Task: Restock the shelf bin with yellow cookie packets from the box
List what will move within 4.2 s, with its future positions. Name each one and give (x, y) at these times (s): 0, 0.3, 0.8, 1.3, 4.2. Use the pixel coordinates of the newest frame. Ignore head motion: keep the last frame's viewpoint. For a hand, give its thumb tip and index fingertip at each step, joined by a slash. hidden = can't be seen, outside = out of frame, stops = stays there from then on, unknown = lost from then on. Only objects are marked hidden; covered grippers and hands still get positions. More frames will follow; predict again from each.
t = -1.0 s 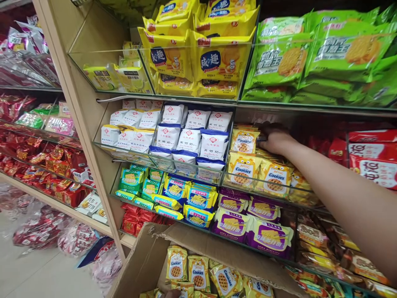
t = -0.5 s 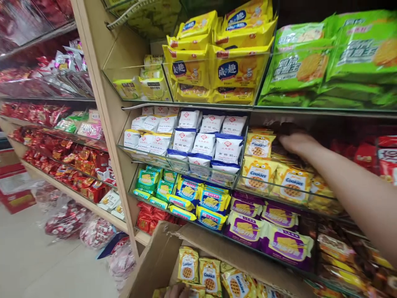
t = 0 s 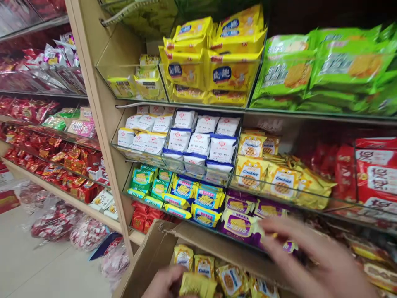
yellow cookie packet: (197, 286) (235, 278) (234, 284) (239, 288) (224, 294)
left hand: (201, 294)/(199, 285) (240, 274)/(236, 262) (228, 277)/(216, 234) (242, 292)/(226, 248) (219, 276)/(213, 274)
right hand: (266, 233)/(259, 216) (243, 291)/(237, 270) outside/(262, 267) outside/(264, 263) (231, 297)/(230, 273)

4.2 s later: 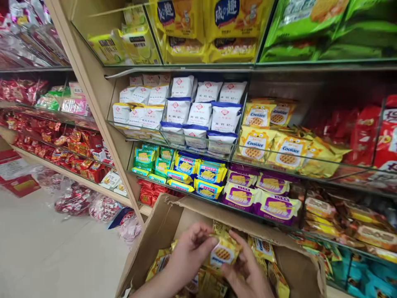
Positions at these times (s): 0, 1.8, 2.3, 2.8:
yellow cookie packet: (222, 252) hidden (279, 115) (282, 114)

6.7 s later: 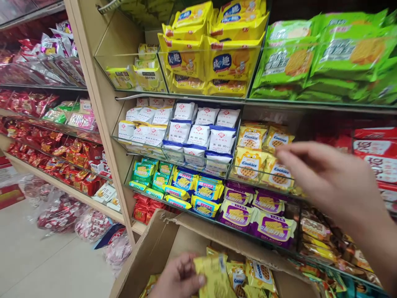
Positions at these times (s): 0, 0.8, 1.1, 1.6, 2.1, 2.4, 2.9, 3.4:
yellow cookie packet: (214, 276) (235, 255) (242, 263) (245, 268) (258, 293) (256, 284) (261, 290) (261, 292)
left hand: (209, 269)/(207, 261) (229, 253)/(216, 218) (223, 249)/(230, 238) (240, 280)/(231, 237) outside/(239, 267) (241, 283)/(231, 269) outside/(233, 283) outside/(232, 285)
right hand: (279, 161)/(272, 156) (258, 270)/(256, 242) (267, 276)/(268, 268) (266, 273)/(271, 238) (257, 273)/(253, 245) (270, 261)/(267, 236) (272, 262)/(270, 257) (271, 264)/(269, 260)

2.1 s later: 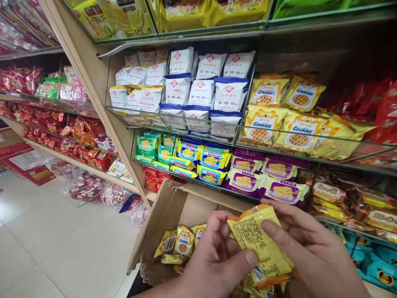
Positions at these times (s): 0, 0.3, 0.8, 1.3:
left hand: (254, 251)/(242, 223) (243, 237)/(234, 226) (250, 257)/(236, 237) (253, 264)/(235, 239)
right hand: (260, 228)/(258, 206) (275, 218)/(274, 197) (278, 219)/(275, 215) (276, 221)/(273, 217)

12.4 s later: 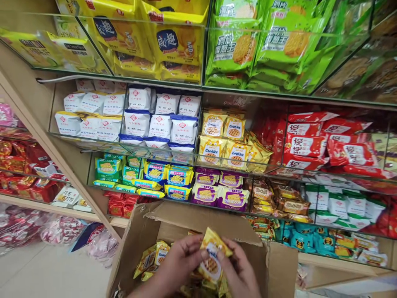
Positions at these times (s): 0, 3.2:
yellow cookie packet: (212, 256) (292, 141)
left hand: (212, 254)/(215, 242) (184, 175)/(188, 159)
right hand: (221, 250)/(218, 240) (290, 165)/(289, 151)

